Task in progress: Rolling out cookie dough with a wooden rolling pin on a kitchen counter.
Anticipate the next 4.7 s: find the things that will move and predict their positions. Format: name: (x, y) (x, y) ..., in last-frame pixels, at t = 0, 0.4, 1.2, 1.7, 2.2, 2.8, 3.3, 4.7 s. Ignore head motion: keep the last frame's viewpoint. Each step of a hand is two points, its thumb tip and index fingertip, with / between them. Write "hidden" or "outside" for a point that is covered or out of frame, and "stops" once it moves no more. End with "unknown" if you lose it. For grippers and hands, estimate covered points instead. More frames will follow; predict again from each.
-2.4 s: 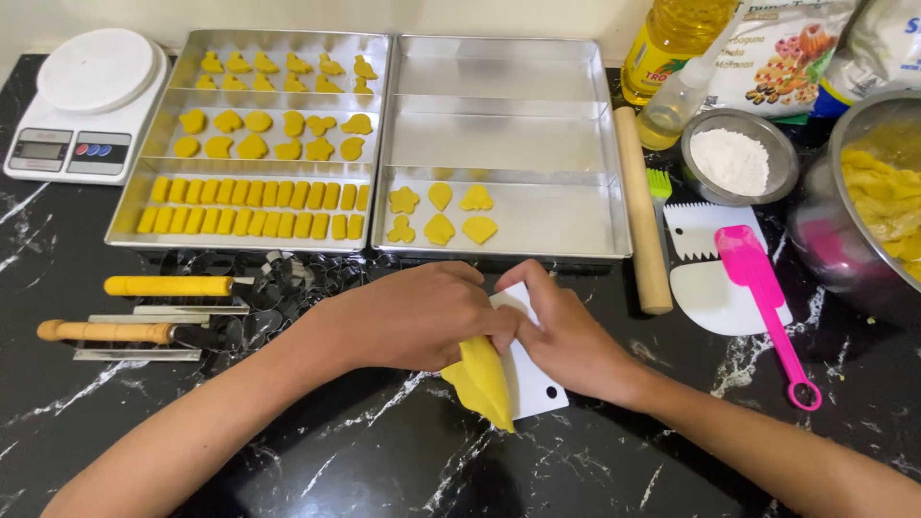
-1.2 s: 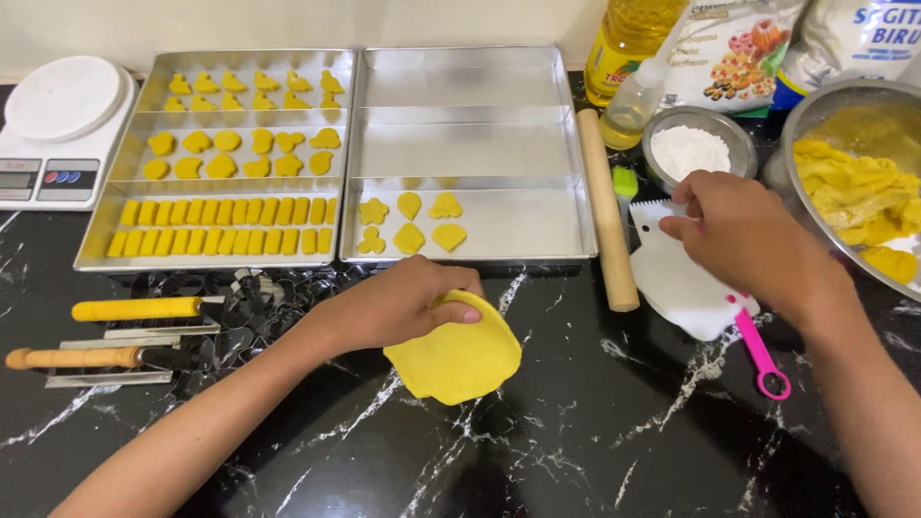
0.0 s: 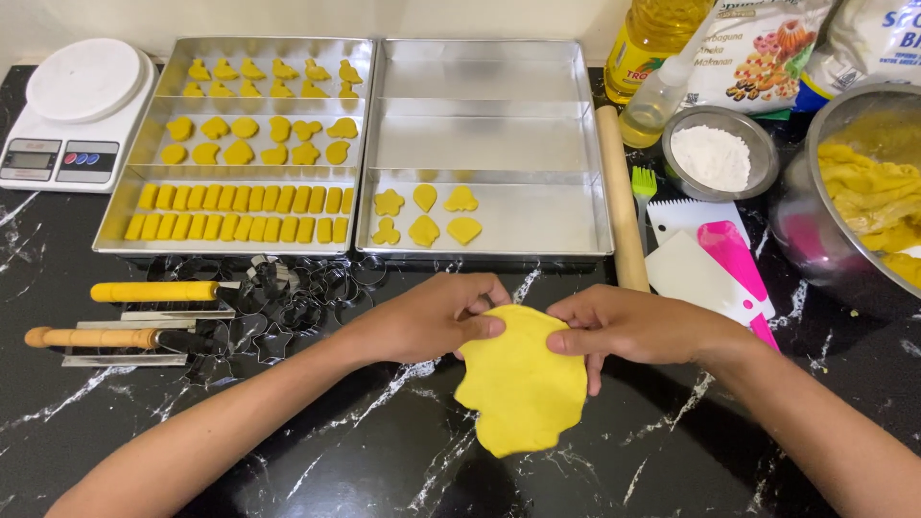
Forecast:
yellow sheet of cookie dough: (521, 380) (507, 362) (528, 367) (510, 378) stops
wooden rolling pin: (620, 201) (620, 201) (618, 206) (631, 197) (622, 153) (527, 374) (516, 400) (511, 439)
left hand: (504, 325)/(504, 317) (494, 312)/(490, 303) (557, 419)/(555, 313) (557, 422)/(556, 317) (548, 383)/(549, 300) (478, 369)/(450, 334) (478, 382)/(447, 353) (486, 411)/(492, 331)
right hand: (549, 341)/(536, 360) (544, 326)/(542, 342) (596, 287)/(627, 195) (632, 227)/(653, 177) (624, 227)/(644, 173) (556, 398)/(560, 351) (554, 367)/(559, 362) (540, 407)/(533, 347)

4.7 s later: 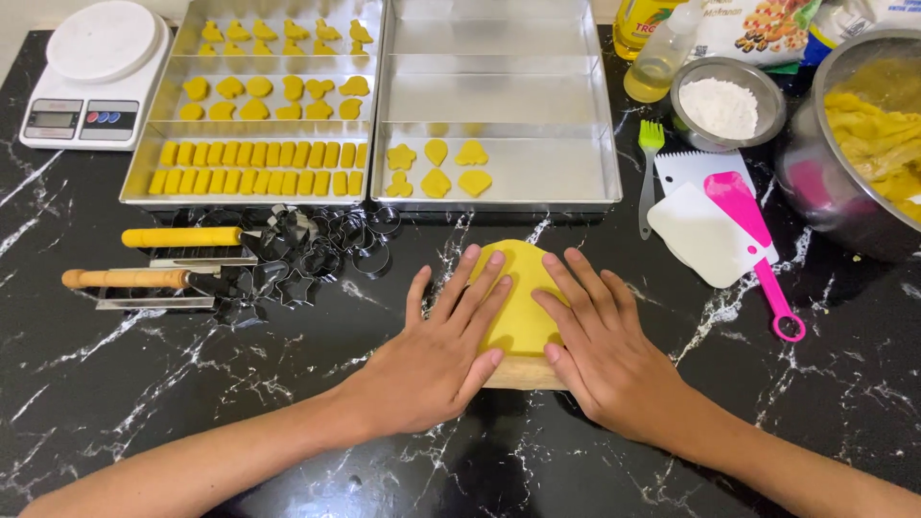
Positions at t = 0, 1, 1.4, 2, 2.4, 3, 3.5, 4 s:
wooden rolling pin: (524, 373) (526, 350) (531, 349) (528, 354) (523, 339) (518, 317) (519, 302) (523, 303)
left hand: (498, 353)/(502, 279) (490, 291)/(483, 225) (499, 319)/(468, 237) (505, 337)/(475, 254) (497, 306)/(485, 230) (481, 258)/(465, 180) (482, 235)/(460, 157) (494, 290)/(481, 213)
right hand: (550, 348)/(542, 292) (556, 291)/(552, 237) (570, 287)/(570, 232) (559, 317)/(566, 259) (549, 291)/(558, 232) (550, 247)/(560, 192) (550, 225)/(564, 169) (546, 246)/(566, 179)

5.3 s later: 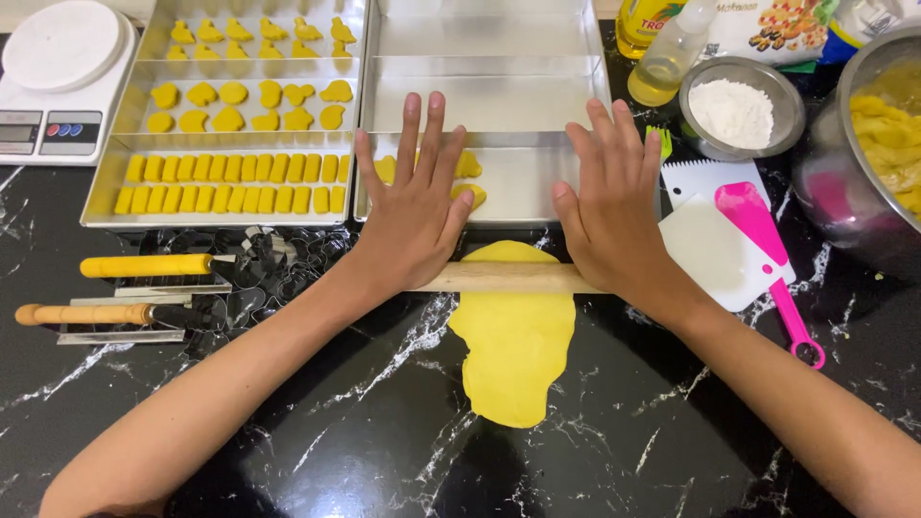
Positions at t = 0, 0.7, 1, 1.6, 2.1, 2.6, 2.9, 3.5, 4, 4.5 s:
wooden rolling pin: (507, 278) (529, 278) (521, 272) (522, 242) (523, 241) (526, 245) (525, 262) (550, 229) (666, 91) (649, 141)
left hand: (468, 191)/(457, 129) (495, 262)/(489, 189) (495, 250)/(496, 178) (504, 199)/(483, 124) (492, 182)/(478, 158) (479, 256)/(470, 230) (478, 288)/(480, 247) (487, 232)/(481, 216) (556, 344)/(564, 268) (559, 342)/(567, 260)
right hand: (562, 188)/(574, 126) (558, 194)/(571, 138) (535, 232)/(557, 169) (542, 172)/(559, 122) (550, 161)/(560, 145) (550, 260)/(549, 240) (559, 285)/(552, 255) (572, 262)/(568, 226) (663, 146)/(681, 113) (647, 176)/(665, 142)

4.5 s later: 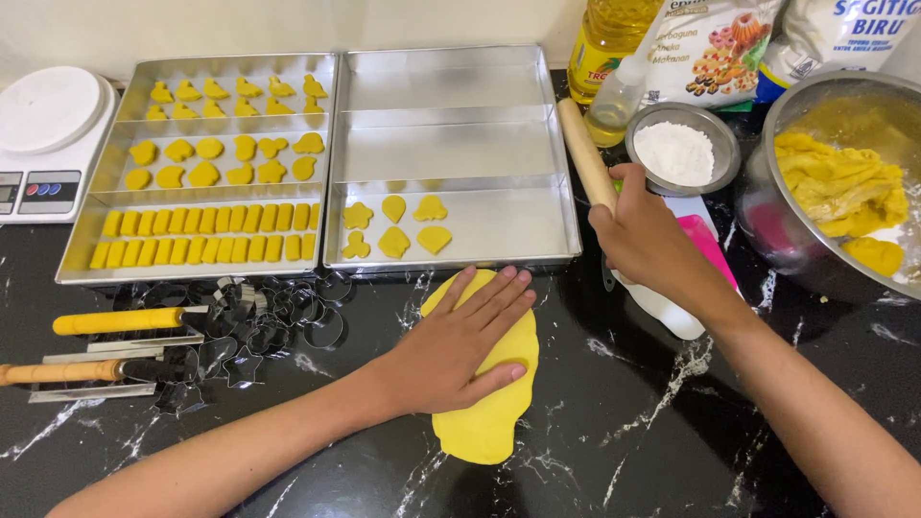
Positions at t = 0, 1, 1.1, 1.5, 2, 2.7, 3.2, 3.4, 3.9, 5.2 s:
yellow sheet of cookie dough: (489, 377) (489, 377) (489, 377) (489, 377) (489, 377) (489, 377) (489, 377) (489, 377) (477, 396) (461, 385)
white plastic dough scraper with a hole: (665, 308) (665, 308) (665, 308) (693, 279) (710, 272) (573, 329) (565, 316) (571, 318) (554, 321) (528, 342)
left hand: (523, 371)/(528, 292) (539, 404)/(531, 303) (543, 410)/(532, 309) (540, 403)/(537, 307) (506, 321)/(517, 299) (498, 328)/(511, 307) (501, 356)/(528, 330) (509, 355)/(520, 332) (504, 366)/(524, 350) (456, 342)/(480, 339)
right hand: (599, 209)/(615, 178) (609, 193)/(613, 180) (619, 195)/(627, 185) (638, 299)/(662, 230) (657, 257)/(681, 234) (554, 297)/(569, 290) (556, 282)/(563, 272) (551, 284)/(566, 273) (542, 281)/(550, 266) (521, 297)/(522, 287)

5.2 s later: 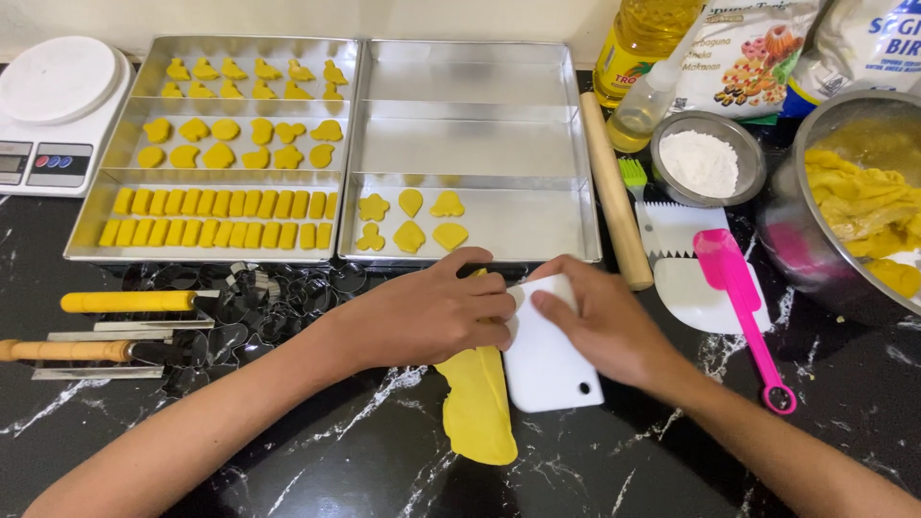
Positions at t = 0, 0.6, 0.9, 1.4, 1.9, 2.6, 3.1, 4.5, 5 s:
yellow sheet of cookie dough: (476, 386) (470, 387) (470, 385) (446, 377) (454, 374) (480, 372) (467, 370) (514, 387) (509, 389)
white plastic dough scraper with a hole: (550, 347) (529, 343) (510, 360) (486, 341) (647, 282) (705, 305) stops
left hand: (469, 341)/(495, 340) (459, 333)/(480, 339) (442, 332)/(476, 338) (404, 328)/(446, 338) (443, 357)/(451, 335) (475, 345)/(475, 329) (470, 339)/(458, 325) (504, 383)/(509, 317) (547, 423)/(564, 343)
right hand: (537, 299)/(537, 289) (527, 290)/(525, 278) (498, 305)/(497, 291) (487, 291)/(489, 282) (617, 237)/(605, 229) (610, 249)/(620, 234) (492, 357)/(496, 353) (550, 350)/(543, 308) (620, 277)/(609, 243)

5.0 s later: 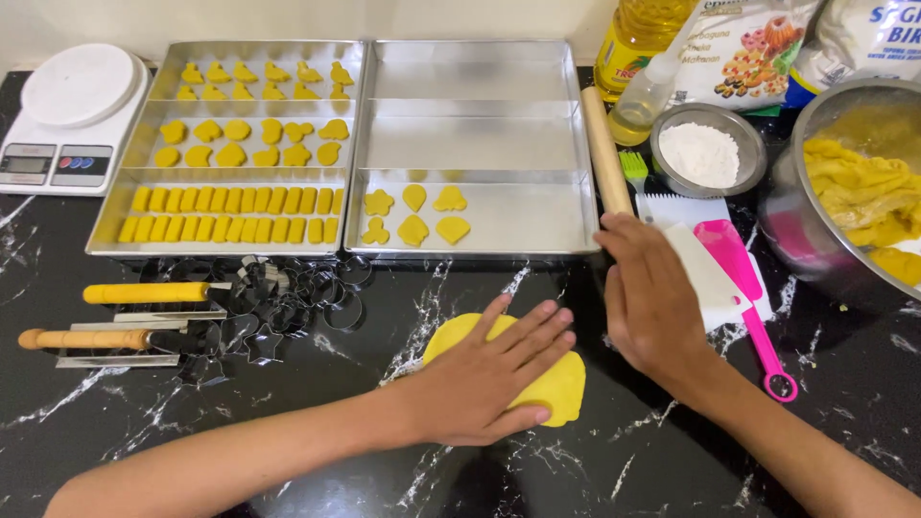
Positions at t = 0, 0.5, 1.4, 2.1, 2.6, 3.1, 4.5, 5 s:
wooden rolling pin: (612, 178) (605, 185) (626, 167) (573, 173) (528, 330) (514, 359) (504, 414) (487, 439)
left hand: (547, 413)/(563, 336) (567, 410)/(597, 343) (508, 382)/(539, 318) (444, 255)/(437, 198) (460, 270)/(419, 177) (444, 323)/(451, 248) (469, 406)/(473, 331) (461, 454)/(470, 375)
right hand: (617, 268)/(605, 235) (610, 260)/(613, 217) (632, 220)/(652, 165) (594, 264)/(607, 238) (564, 362)/(580, 322) (568, 323)/(567, 319) (551, 393)/(543, 321) (549, 444)/(527, 374)

